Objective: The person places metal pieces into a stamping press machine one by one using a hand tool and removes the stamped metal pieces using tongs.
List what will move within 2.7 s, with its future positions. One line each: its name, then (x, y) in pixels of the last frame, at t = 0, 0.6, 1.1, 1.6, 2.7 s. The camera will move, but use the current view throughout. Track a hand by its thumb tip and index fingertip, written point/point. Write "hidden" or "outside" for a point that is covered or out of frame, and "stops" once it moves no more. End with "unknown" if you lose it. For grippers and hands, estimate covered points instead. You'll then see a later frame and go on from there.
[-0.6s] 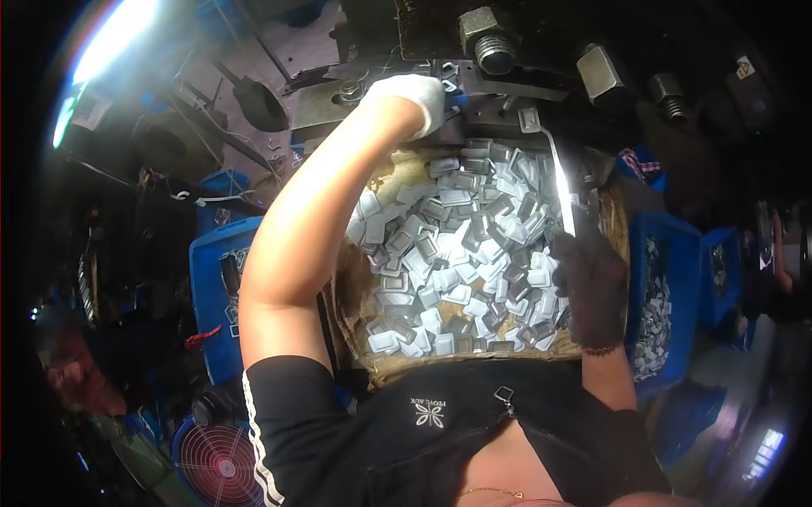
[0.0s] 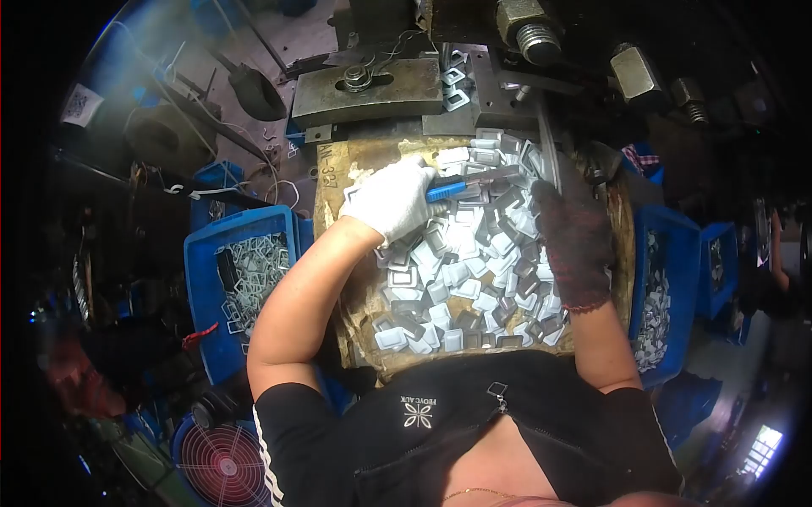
blue-handled pick tool: (454, 189) (392, 143) (395, 140) (475, 83) (427, 161)
long metal tongs: (549, 155) (489, 220) (523, 210) (583, 177) (565, 205)
small rectangular metal piece: hidden (422, 150) (468, 145) (542, 107) hidden
left hand: (443, 205)/(431, 183) (424, 156)/(423, 154) (409, 167)/(401, 158) (448, 92)/(433, 88) (437, 182)/(425, 169)
right hand: (545, 190)/(561, 158) (507, 284)/(510, 244) (532, 264)/(537, 236) (584, 227)/(587, 200) (566, 263)/(574, 232)

